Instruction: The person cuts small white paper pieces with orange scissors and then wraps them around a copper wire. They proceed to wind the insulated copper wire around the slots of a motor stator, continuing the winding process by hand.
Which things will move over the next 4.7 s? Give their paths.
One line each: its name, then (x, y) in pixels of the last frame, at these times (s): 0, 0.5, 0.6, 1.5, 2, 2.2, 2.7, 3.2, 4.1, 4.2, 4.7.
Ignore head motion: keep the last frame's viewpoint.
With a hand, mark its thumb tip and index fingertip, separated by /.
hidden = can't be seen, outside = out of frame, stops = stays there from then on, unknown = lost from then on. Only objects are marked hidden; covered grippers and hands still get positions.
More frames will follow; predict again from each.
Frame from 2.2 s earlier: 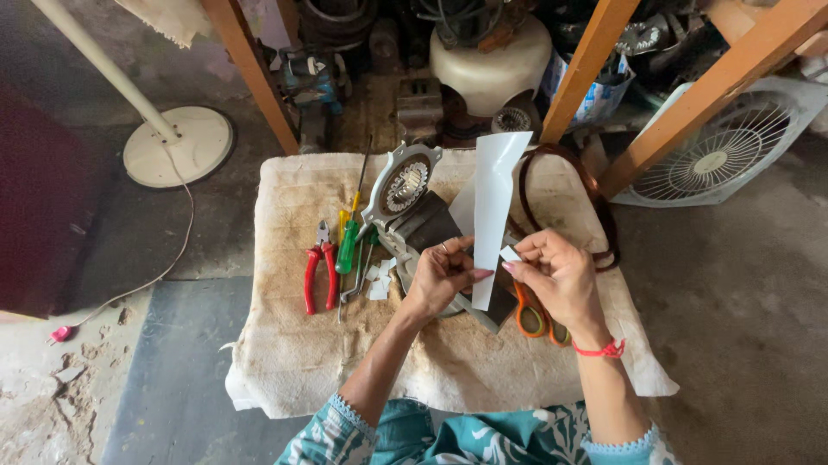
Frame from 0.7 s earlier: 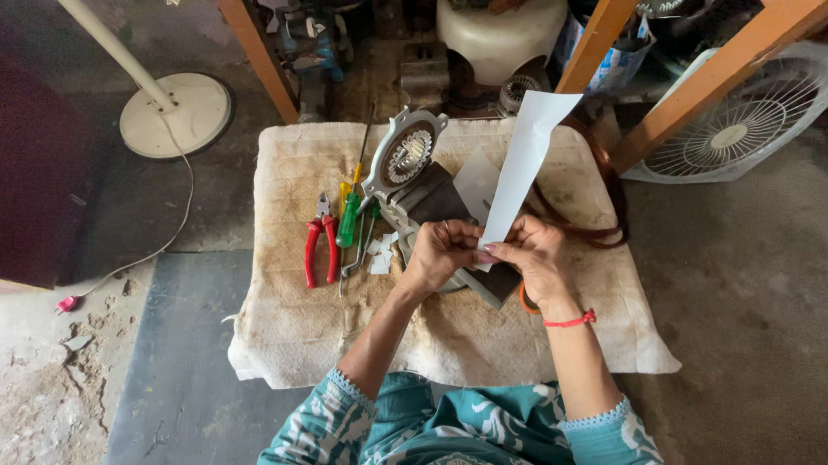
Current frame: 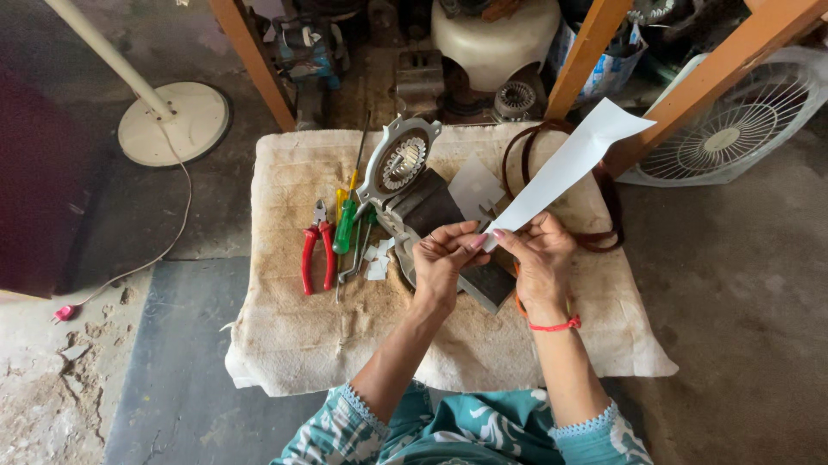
long white paper strip: (567, 168) (578, 181) (588, 185) (591, 195) (584, 189) (580, 174) (545, 155) (558, 138) (519, 206) stops
small white paper piece: (488, 243) (482, 237) (481, 235) (483, 237) (479, 232) (485, 227) hidden hidden hidden hidden (480, 217)
orange-handled scissors: (519, 284) (519, 284) (519, 284) (519, 284) (519, 284) (519, 284) (519, 284) (519, 284) (507, 251) (505, 254) (503, 258)
left hand: (477, 238)/(475, 226) (475, 237)/(471, 221) (474, 237)/(470, 222) (475, 236)/(470, 223) (477, 232)/(474, 222) (482, 227)/(483, 223) (476, 213)/(473, 218) (455, 208)/(455, 211) (466, 218)/(468, 214) (467, 217)/(469, 214) (473, 213)/(474, 209)
right hand: (497, 234)/(512, 221) (490, 237)/(508, 221) (489, 236)/(507, 221) (493, 242)/(503, 227) (488, 241)/(498, 228) (487, 234)/(492, 220) (508, 207)/(502, 202) (533, 166)/(538, 160) (523, 303)/(539, 273) (523, 300)/(547, 269) (517, 324)/(529, 284)

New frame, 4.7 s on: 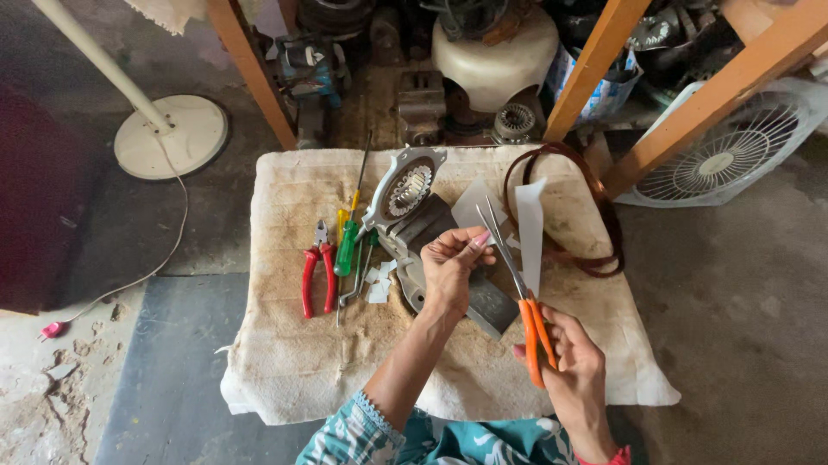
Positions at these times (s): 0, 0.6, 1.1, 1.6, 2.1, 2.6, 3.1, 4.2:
small white paper piece: (489, 239) (499, 245) (504, 246) (504, 246) (503, 246) (507, 249) (391, 267) (383, 264)
orange-handled scissors: (523, 293) (525, 287) (527, 288) (525, 288) (524, 288) (525, 286) (523, 264) (514, 257)
left hand: (482, 235)/(482, 231) (491, 241)/(494, 236) (495, 243)/(501, 238) (496, 243)/(501, 237) (494, 244)/(500, 237) (495, 243)/(501, 237) (386, 281)/(387, 273) (386, 269)/(374, 262)
right hand: (527, 349)/(539, 308) (523, 338)/(537, 299) (525, 337)/(539, 301) (524, 337)/(536, 301) (522, 337)/(535, 300) (530, 331)/(536, 302) (546, 297)/(547, 278) (545, 282)/(554, 268)

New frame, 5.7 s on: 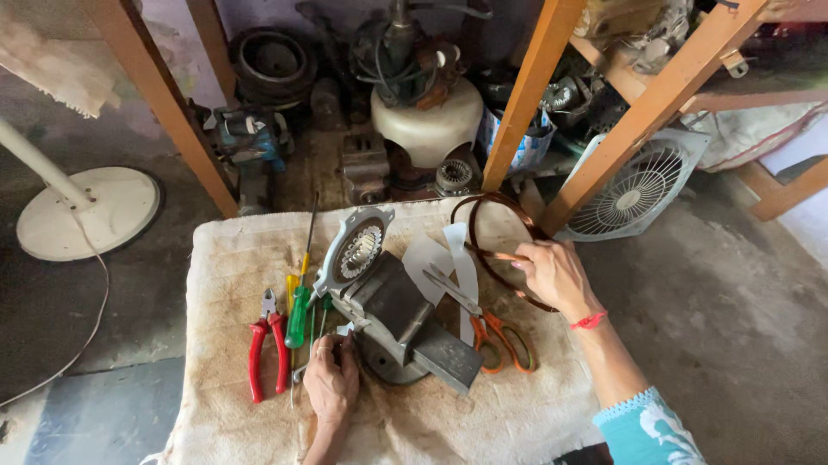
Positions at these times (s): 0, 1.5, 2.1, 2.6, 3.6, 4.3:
copper wire coil: (515, 252) (523, 304) (475, 352) (465, 341) (476, 363) (483, 366)
left hand: (346, 338)/(342, 343) (376, 280)/(404, 266) (419, 291)/(430, 299) (417, 281)/(428, 292) (438, 296)/(447, 307) (454, 296)/(461, 304)
right hand: (519, 260)/(521, 256) (636, 292)/(628, 294) (549, 303)/(549, 277) (444, 336)/(444, 333) (451, 276)/(446, 268) (437, 262)/(432, 246)

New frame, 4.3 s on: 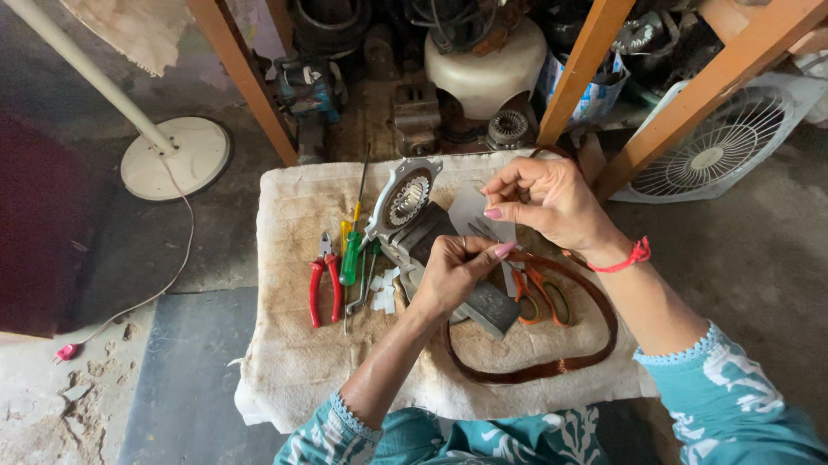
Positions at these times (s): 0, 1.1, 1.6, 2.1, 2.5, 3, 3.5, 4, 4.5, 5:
copper wire coil: (532, 319) (525, 340) (528, 342) (525, 325) (524, 305) (518, 290) (519, 264) (541, 251) (523, 275) (522, 277)
left hand: (507, 248)/(514, 257) (483, 261)/(505, 279) (462, 249)/(477, 272) (480, 237)/(493, 257) (444, 227)/(460, 247) (423, 214)/(439, 236) (424, 178)/(441, 197) (418, 218)/(435, 234) (440, 216)/(458, 236) (446, 217)/(464, 237)
right hand: (493, 212)/(488, 196) (502, 255)/(505, 255) (504, 273)/(493, 259) (511, 290)/(503, 293) (545, 303)/(542, 320) (554, 323)/(558, 327) (603, 329)/(593, 308) (641, 236)/(642, 249) (600, 290)/(625, 278) (479, 281)/(482, 287)

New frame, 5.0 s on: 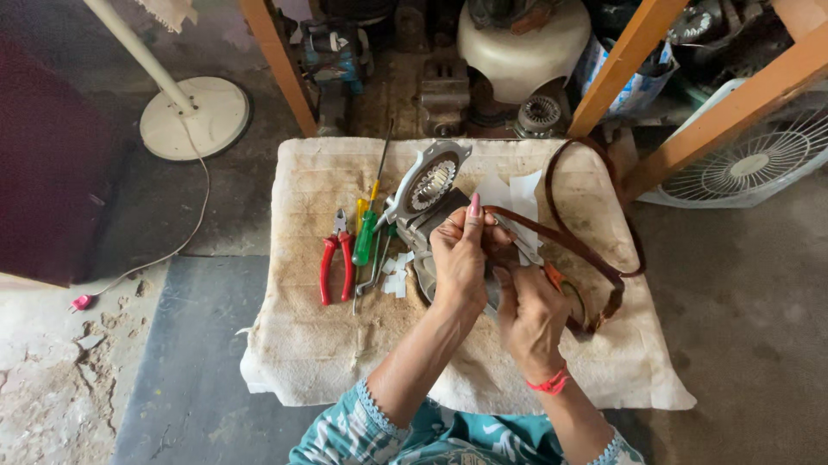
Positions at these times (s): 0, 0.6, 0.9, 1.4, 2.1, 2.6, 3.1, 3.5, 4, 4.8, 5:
copper wire coil: (547, 269) (549, 268) (547, 261) (552, 275) (547, 281) (556, 291) (548, 280) (547, 291) (548, 323) (533, 335) (533, 334)
left hand: (474, 200)/(490, 222) (485, 230)/(495, 235) (472, 217)/(484, 223) (476, 213)/(483, 228) (470, 209)/(483, 221) (483, 218)/(497, 235) (471, 210)/(481, 232) (483, 214)/(489, 239) (501, 238)/(507, 265) (496, 256)/(494, 284) (492, 253)/(491, 282)
right hand: (502, 269)/(504, 275) (503, 263)/(509, 288) (541, 248)/(548, 240) (513, 237)/(497, 207) (562, 253)/(556, 226) (494, 273)/(493, 252) (496, 267)/(500, 247) (480, 281)/(494, 227) (479, 228)/(479, 229) (461, 181)/(465, 203) (449, 190)/(452, 208)

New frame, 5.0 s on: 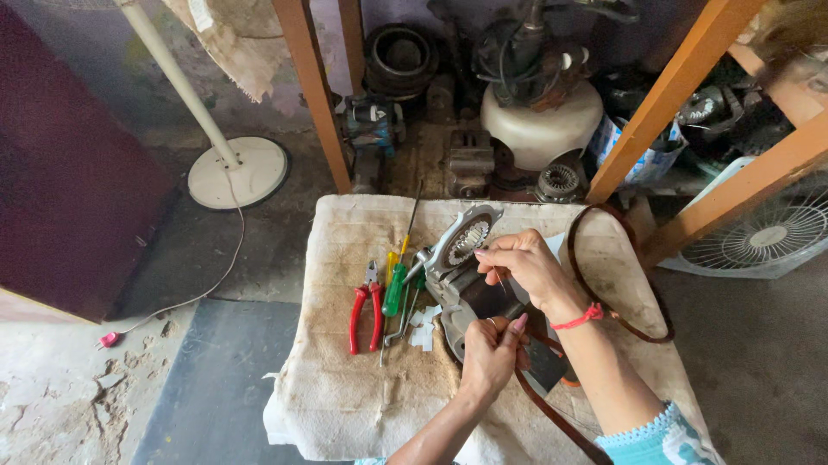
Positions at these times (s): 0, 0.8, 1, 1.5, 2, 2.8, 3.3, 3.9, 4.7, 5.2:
copper wire coil: (567, 403) (565, 372) (555, 363) (566, 359) (548, 340) (550, 337) (548, 338) (547, 338) (533, 308) (535, 305)
left hand: (524, 316)/(522, 345) (504, 273)/(510, 296) (498, 266)/(506, 289) (486, 260)/(495, 281) (482, 256)/(497, 273) (450, 254)/(425, 220) (417, 151)/(361, 121) (414, 243)/(421, 242) (448, 239)/(458, 233) (452, 246)/(461, 241)
right hand: (482, 253)/(485, 270) (532, 316)/(549, 279) (513, 358)/(536, 302) (525, 338)/(524, 306) (533, 319)/(530, 316) (526, 313)/(525, 311) (528, 319)/(525, 316) (528, 316)/(526, 313) (510, 284)/(505, 283) (501, 278)/(498, 279)

